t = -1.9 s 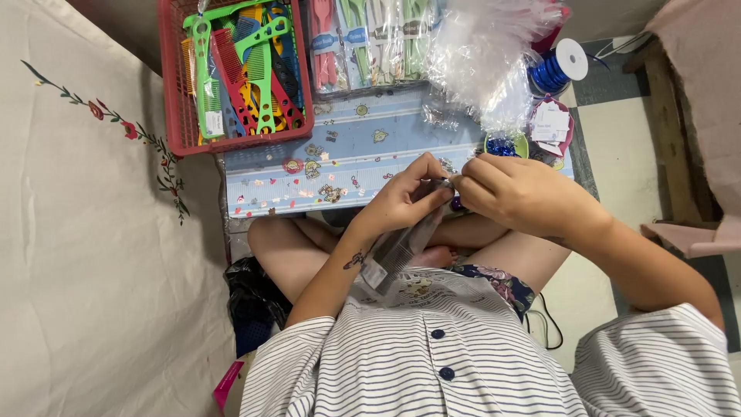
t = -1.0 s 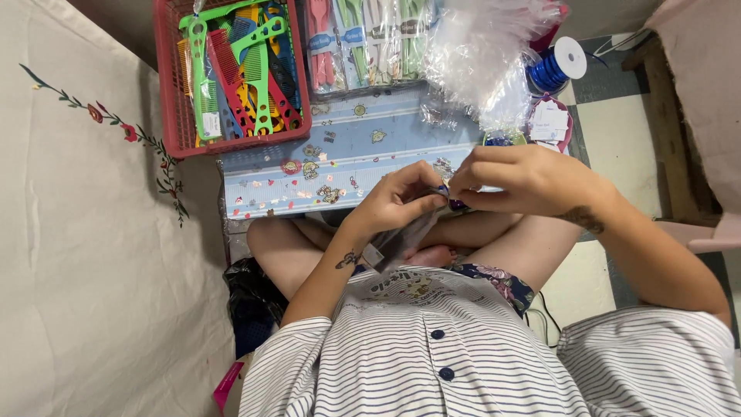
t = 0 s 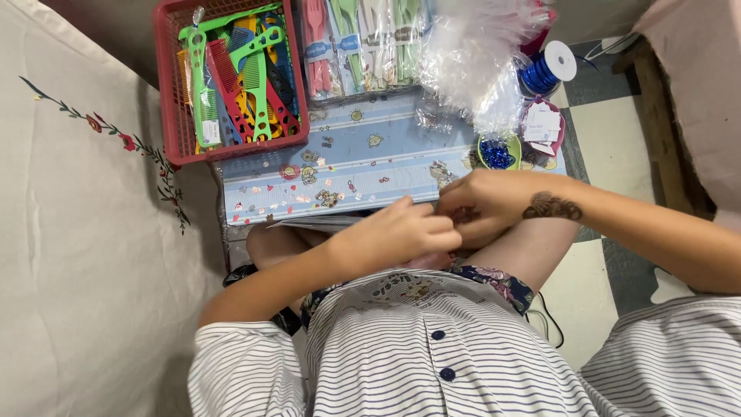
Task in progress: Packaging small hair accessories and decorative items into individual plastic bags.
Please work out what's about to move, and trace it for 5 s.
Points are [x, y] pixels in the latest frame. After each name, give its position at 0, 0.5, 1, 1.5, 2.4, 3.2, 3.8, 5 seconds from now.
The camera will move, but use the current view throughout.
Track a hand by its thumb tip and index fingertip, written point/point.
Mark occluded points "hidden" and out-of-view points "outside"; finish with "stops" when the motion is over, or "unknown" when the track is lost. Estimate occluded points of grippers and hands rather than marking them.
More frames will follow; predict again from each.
black comb in clear bag: [342, 225] [372, 219] [418, 222] [344, 215] [432, 223] [405, 209] [390, 186] [407, 238]
blue twist tie: [436, 193] [435, 199] [436, 182] [428, 177] hidden [419, 182] [411, 167] hidden
left hand: [439, 238]/[451, 239] [422, 209]/[428, 196] [420, 192]/[436, 175] [414, 188]/[427, 166] [429, 209]/[441, 206] [405, 186]/[407, 186] [409, 175]/[407, 162] [431, 206]/[426, 204]
right hand: [457, 236]/[457, 225] [446, 197]/[454, 212] [435, 168]/[451, 168] [431, 184]/[436, 167] [424, 168]/[422, 164] [433, 171]/[429, 174] [423, 162]/[421, 161] [434, 202]/[429, 208]

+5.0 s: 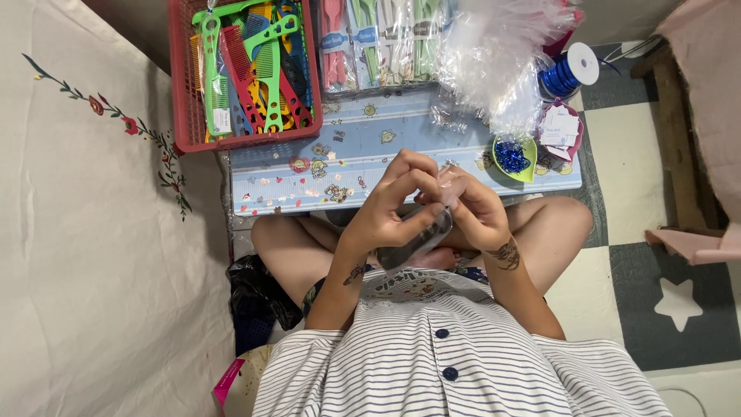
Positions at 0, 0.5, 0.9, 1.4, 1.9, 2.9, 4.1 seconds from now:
black comb in clear bag: [417, 237] [438, 202] [456, 204] [445, 207] [436, 235] [404, 257] [218, 68]
blue twist tie: hidden hidden [434, 188] [429, 187] [424, 190] [417, 195] hidden
left hand: [444, 206]/[439, 203] [439, 209]/[444, 186] [403, 191]/[417, 186] [427, 197]/[434, 189] [428, 217]/[421, 212] [411, 231]/[427, 237] [209, 49]/[185, 25]
right hand: [446, 202]/[440, 209] [444, 191]/[434, 182] [434, 211]/[440, 183] [434, 212]/[432, 183] [439, 218]/[427, 201] [423, 194]/[425, 196] [470, 177]/[452, 172]

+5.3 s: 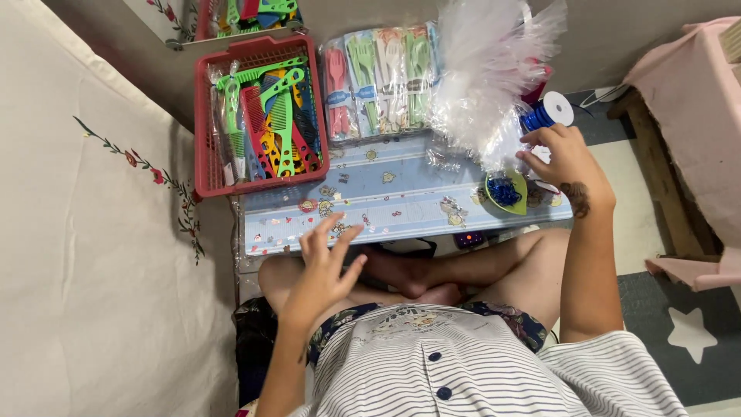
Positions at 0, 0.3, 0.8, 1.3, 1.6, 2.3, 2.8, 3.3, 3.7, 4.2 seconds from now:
clear plastic bag: hidden hidden [492, 121] [447, 164] [399, 234] [348, 279] [354, 268] [390, 279] [339, 283] [330, 289]
left hand: [363, 258]/[361, 225] [391, 270]/[392, 244] [407, 269]/[411, 247] [406, 212]/[383, 177] [392, 216]/[377, 177] [338, 261]/[318, 223] [349, 260]/[338, 238] [357, 249]/[355, 236] [329, 271]/[326, 275] [309, 285]/[296, 281]
right hand: [521, 158]/[527, 142] [478, 164]/[481, 133] [506, 74]/[516, 69] [513, 119]/[523, 109] [419, 215]/[411, 195] [456, 61]/[447, 34] [450, 126]/[437, 69] [363, 229]/[357, 218] [348, 267]/[351, 255] [296, 136]/[292, 120]

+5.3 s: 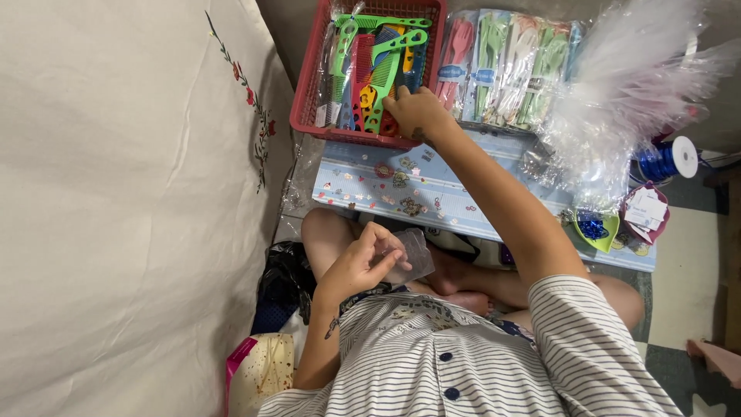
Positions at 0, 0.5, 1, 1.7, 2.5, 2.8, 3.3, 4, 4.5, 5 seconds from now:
clear plastic bag: [408, 257] [415, 243] [438, 203] [424, 208] [430, 216] [427, 215] [440, 224] [455, 212] [453, 223] [459, 222]
red comb with ring handle: [391, 118] [395, 125] [513, 87] [546, 129] [543, 131] [536, 132] [512, 115] [460, 196] [454, 225] [462, 223]
left hand: [401, 257]/[386, 253] [405, 216]/[406, 205] [455, 148]/[458, 138] [460, 172]/[467, 153] [462, 174]/[460, 163] [461, 169]/[458, 156] [465, 169]/[473, 129] [469, 143]/[467, 111] [479, 160]/[489, 174] [475, 153]/[483, 164]
right hand: [401, 127]/[392, 105] [403, 133]/[385, 120] [553, 89]/[556, 91] [610, 96]/[582, 97] [610, 98]/[584, 98] [590, 93]/[570, 97] [543, 65]/[537, 62] [475, 152]/[476, 128] [535, 178]/[534, 163] [645, 226]/[645, 199]

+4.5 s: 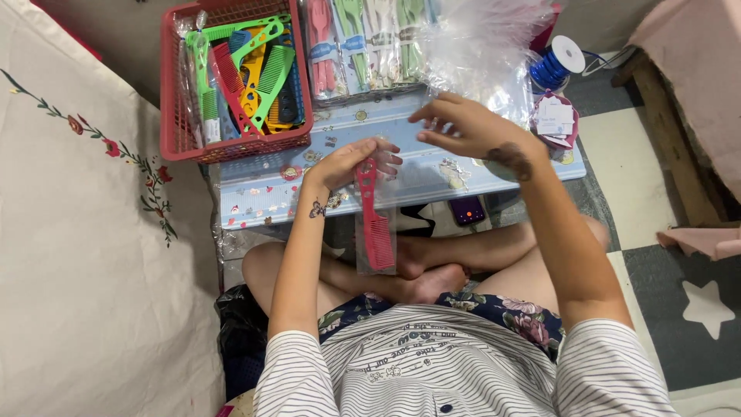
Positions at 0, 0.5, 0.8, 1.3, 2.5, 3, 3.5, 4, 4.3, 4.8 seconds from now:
clear plastic bag: [376, 211] [382, 207] [379, 205] [387, 184] [392, 190] [384, 190] [392, 198] [383, 205] [389, 213] [377, 214]
red comb with ring handle: [374, 213] [380, 208] [377, 204] [386, 184] [392, 194] [385, 190] [391, 196] [383, 203] [389, 212] [378, 212]
small white paper label: hidden [557, 118] [554, 102] [388, 151] [399, 120] [400, 154] [393, 237] [378, 246] [388, 255] [370, 253]
left hand: [372, 139]/[392, 149] [366, 134]/[381, 142] [356, 125]/[383, 123] [378, 147]/[390, 133] [393, 178]/[398, 156] [386, 159]/[394, 141] [381, 156]/[382, 145] [382, 147]/[380, 144] [391, 164]/[386, 158] [385, 159]/[383, 160]
right hand: [419, 135]/[416, 121] [559, 140]/[547, 114] [561, 110]/[576, 104] [396, 154]/[399, 148] [405, 115]/[405, 105] [402, 119]/[404, 115] [391, 128]/[398, 123] [397, 147]/[399, 144] [395, 155]/[399, 154] [397, 156]/[396, 146]

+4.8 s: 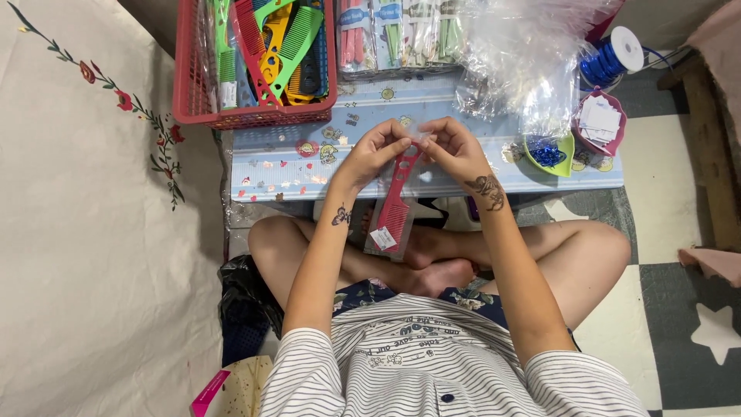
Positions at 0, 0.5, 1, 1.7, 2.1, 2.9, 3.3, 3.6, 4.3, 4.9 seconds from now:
clear plastic bag: [395, 199] [385, 203] [375, 198] [374, 200] [382, 198] [388, 199] [386, 198] [385, 201] [376, 207] [376, 202]
red comb with ring handle: [396, 198] [386, 202] [375, 196] [374, 199] [383, 197] [388, 198] [386, 196] [385, 200] [377, 206] [376, 200]
small white paper label: [383, 239] [367, 244] [348, 231] [350, 231] [361, 233] [371, 235] [372, 234] [370, 238] [357, 240] [352, 237]
blue twist tie: hidden hidden hidden hidden [548, 150] [542, 142] [422, 140] [418, 142] [408, 153] [411, 150]
left hand: [410, 143]/[408, 143] [413, 147]/[406, 149] [413, 145]/[409, 146] [417, 157]/[404, 154] [418, 152]/[406, 148] [416, 149]/[407, 142] [414, 139]/[410, 134] [418, 143]/[415, 137] [420, 154]/[418, 148] [409, 148]/[411, 140]
right hand: [424, 141]/[423, 130] [418, 144]/[423, 139] [422, 146]/[420, 139] [534, 148]/[530, 140] [556, 158]/[553, 150] [549, 154]/[549, 142] [434, 146]/[433, 140] [426, 142]/[422, 139] [424, 155]/[415, 151] [417, 157]/[418, 155]

